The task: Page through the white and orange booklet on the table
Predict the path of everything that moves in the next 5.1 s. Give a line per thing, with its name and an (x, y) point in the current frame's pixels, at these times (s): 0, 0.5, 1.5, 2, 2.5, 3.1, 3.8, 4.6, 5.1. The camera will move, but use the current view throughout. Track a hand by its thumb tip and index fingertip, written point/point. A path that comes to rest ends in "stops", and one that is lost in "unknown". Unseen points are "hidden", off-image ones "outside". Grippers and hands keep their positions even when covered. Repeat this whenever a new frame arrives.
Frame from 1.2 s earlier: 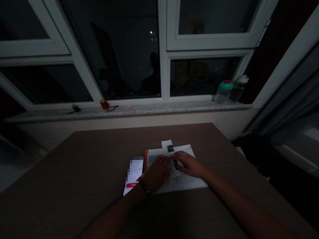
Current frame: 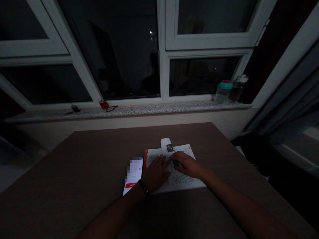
right hand: (176, 168)/(169, 159) (177, 172)/(170, 160) (178, 175)/(170, 160) (177, 171)/(170, 159) (178, 174)/(171, 161) (179, 174)/(171, 161) (179, 173)/(171, 162) (178, 167)/(172, 159) (180, 175)/(172, 163)

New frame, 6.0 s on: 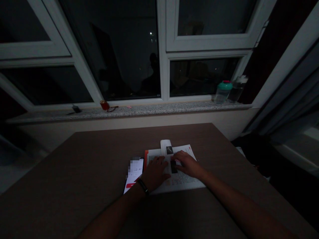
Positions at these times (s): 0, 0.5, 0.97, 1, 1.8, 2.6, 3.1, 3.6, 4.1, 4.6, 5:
white and orange printed booklet page: (163, 165) (163, 164) (163, 165) (163, 165) (161, 167) (161, 168) (161, 168) (158, 169) stops
small pink craft knife: hidden hidden hidden hidden hidden (177, 158) (178, 161) (175, 167) (177, 160) (181, 153) (181, 152)
right hand: (176, 167)/(171, 160) (176, 162)/(171, 158) (177, 170)/(171, 167) (177, 171)/(171, 168) (174, 171)/(174, 169) (177, 160)/(176, 159) (177, 163)/(177, 161) (174, 172)/(174, 171) (177, 162)/(177, 162) (181, 156)/(180, 156) (182, 154)/(180, 151)

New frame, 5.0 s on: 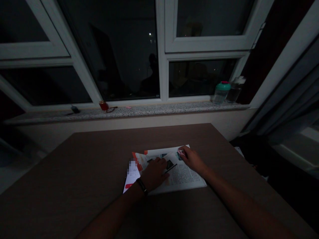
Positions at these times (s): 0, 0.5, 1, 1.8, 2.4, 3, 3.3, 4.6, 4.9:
small pink craft knife: (180, 152) (177, 155) (179, 162) (179, 163) (177, 158) (176, 159) (176, 163) stops
left hand: (168, 174)/(168, 170) (167, 169)/(168, 169) (166, 166)/(166, 169) (169, 169)/(169, 170) (167, 173)/(172, 163) (169, 177)/(171, 163) (169, 176)/(172, 163) (171, 179)/(174, 165) (169, 176)/(172, 163)
right hand: (181, 154)/(179, 151) (178, 157)/(175, 158) (176, 165)/(175, 163) (176, 165)/(175, 165) (177, 159)/(176, 159) (176, 160)/(176, 159) (176, 165)/(177, 163) stops

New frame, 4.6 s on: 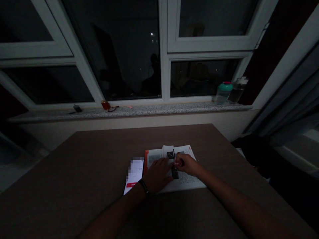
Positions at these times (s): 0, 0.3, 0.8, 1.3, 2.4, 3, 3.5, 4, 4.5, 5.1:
small pink craft knife: (177, 163) (177, 162) (176, 167) (176, 166) (177, 165) (176, 165) (177, 167) (178, 173) (177, 163) (178, 166)
right hand: (176, 167)/(178, 165) (177, 165)/(177, 164) (176, 170)/(177, 168) (177, 170)/(177, 167) (177, 168)/(179, 167) (177, 168)/(178, 166) (177, 173)/(179, 171) (179, 179)/(181, 175) (177, 164)/(177, 163) (178, 170)/(176, 169)

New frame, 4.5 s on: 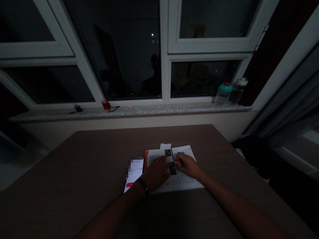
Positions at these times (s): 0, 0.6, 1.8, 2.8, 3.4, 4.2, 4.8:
white and orange printed booklet page: (162, 167) (159, 170) (159, 170) (159, 169) (158, 171) (156, 171) (152, 175)
right hand: (177, 165)/(177, 163) (178, 170)/(175, 169) (175, 163)/(175, 163) (175, 169)/(176, 170) (176, 168)/(175, 166) stops

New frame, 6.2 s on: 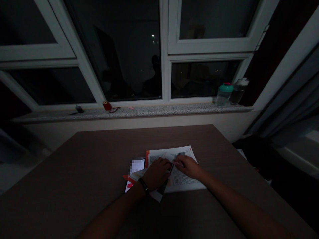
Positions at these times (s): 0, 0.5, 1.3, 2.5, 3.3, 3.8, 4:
white and orange printed booklet page: (152, 179) (152, 179) (156, 176) (159, 172) stops
left hand: (170, 174)/(173, 169) (170, 174)/(173, 169) (170, 175)/(174, 163) stops

